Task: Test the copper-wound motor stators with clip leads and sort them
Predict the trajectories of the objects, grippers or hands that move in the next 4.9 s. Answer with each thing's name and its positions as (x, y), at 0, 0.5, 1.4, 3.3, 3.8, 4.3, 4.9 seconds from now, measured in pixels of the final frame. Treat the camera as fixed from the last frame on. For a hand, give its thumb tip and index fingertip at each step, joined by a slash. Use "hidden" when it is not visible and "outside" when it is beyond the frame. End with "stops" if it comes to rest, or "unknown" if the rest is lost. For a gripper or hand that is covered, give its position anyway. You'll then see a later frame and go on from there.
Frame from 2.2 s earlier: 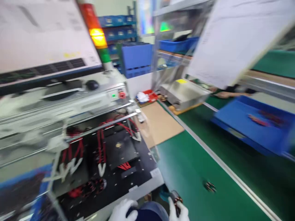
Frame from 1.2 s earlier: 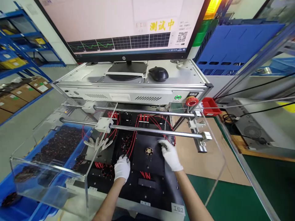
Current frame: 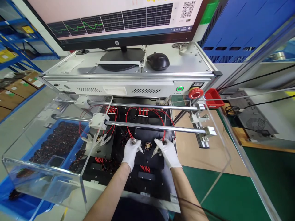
clear acrylic sliding cover: (54, 153) (54, 153) (54, 153) (120, 146) (170, 168) (179, 167) (179, 167)
white clip with red lead: (157, 149) (154, 148) (149, 144) (157, 144) stops
white clip with red lead: hidden hidden (172, 141) (165, 144) stops
white clip with red lead: (87, 139) (87, 139) (87, 139) (87, 139) (87, 139) (93, 137) (82, 144)
left hand: (141, 140)/(136, 140) (141, 142)/(134, 136) (148, 146)/(146, 136) unknown
right hand: (156, 138)/(159, 142) (152, 137)/(156, 142) (166, 140)/(168, 143) (153, 201)/(161, 181) (205, 217)/(242, 212) (106, 133)/(110, 133) (106, 137)/(110, 131)

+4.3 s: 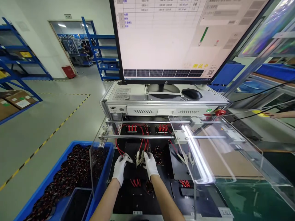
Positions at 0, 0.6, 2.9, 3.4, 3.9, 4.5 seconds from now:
copper-wound stator: hidden (141, 161) outside outside outside hidden
copper-wound stator: hidden hidden outside outside outside (136, 171)
white clip with red lead: (127, 158) (114, 168) stops
white clip with red lead: (146, 158) (145, 157) hidden hidden hidden (157, 165)
left hand: (126, 155)/(126, 155) (138, 162)/(131, 149) unknown
right hand: (144, 151)/(144, 151) (146, 155)/(143, 149) outside outside outside (154, 200)/(151, 186)

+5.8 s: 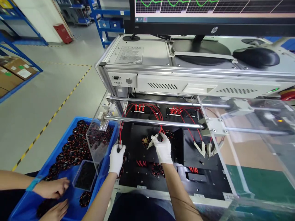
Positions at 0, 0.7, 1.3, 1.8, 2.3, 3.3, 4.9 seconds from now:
clear acrylic sliding cover: (256, 157) (256, 157) (256, 157) (256, 157) (256, 157) (256, 157) (271, 174)
white clip with red lead: (119, 147) (137, 144) (138, 144) (138, 143) (136, 143) (141, 142) (141, 142)
white clip with red lead: hidden hidden hidden hidden hidden (166, 144) (155, 143)
left hand: (124, 145)/(123, 145) (139, 137)/(132, 140) (140, 137)/(133, 140) (141, 137)/(134, 138) (137, 139)/(133, 136) unknown
right hand: (152, 135)/(155, 134) (150, 135)/(156, 134) (150, 135)/(157, 134) (150, 135)/(158, 134) (149, 135)/(156, 133) (161, 142)/(162, 139) (285, 218)/(271, 199)

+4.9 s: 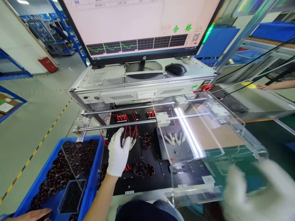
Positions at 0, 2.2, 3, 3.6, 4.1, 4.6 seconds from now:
copper-wound stator: hidden hidden (162, 138) outside outside outside
copper-wound stator: hidden hidden hidden outside outside (194, 169)
clear acrylic sliding cover: (203, 144) (115, 163) stops
white clip with red lead: (170, 139) (170, 145) (167, 162) stops
white clip with red lead: (177, 139) hidden (189, 133) stops
left hand: (127, 138)/(123, 129) (161, 135)/(163, 133) (179, 191)/(173, 182) unknown

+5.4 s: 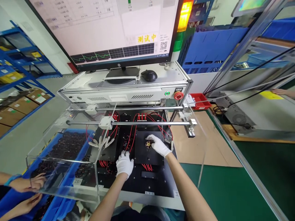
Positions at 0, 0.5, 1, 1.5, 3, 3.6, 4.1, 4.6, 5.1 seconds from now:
clear acrylic sliding cover: (69, 150) (69, 150) (69, 150) (69, 150) (69, 150) (69, 150) (69, 150) (78, 149) (145, 163)
white clip with red lead: (126, 155) (139, 153) (142, 146) (141, 146) (145, 145) stops
white clip with red lead: (169, 141) (168, 139) (160, 147) (153, 145) (149, 145) stops
white clip with red lead: (172, 145) (172, 145) (172, 145) (172, 145) (157, 145) stops
left hand: (131, 159)/(128, 152) (141, 147)/(138, 144) (140, 138)/(137, 141) (142, 139)/(138, 140) (147, 139)/(147, 135) (147, 139)/(147, 135) (138, 152)/(141, 142) (60, 156)/(60, 154) (118, 176)/(122, 156)
right hand: (154, 145)/(147, 139) (165, 141)/(168, 134) (158, 142)/(160, 142) (153, 138)/(155, 139) (156, 140)/(161, 143) (155, 141)/(162, 145) (165, 144)/(168, 144) (141, 178)/(142, 169) (209, 175)/(209, 170)

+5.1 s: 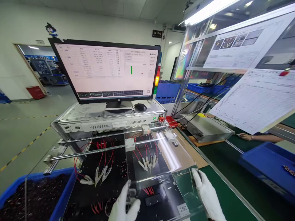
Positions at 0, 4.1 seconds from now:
clear acrylic sliding cover: (159, 169) (171, 174)
left hand: (135, 198)/(129, 180) outside
right hand: (194, 167)/(193, 168) outside

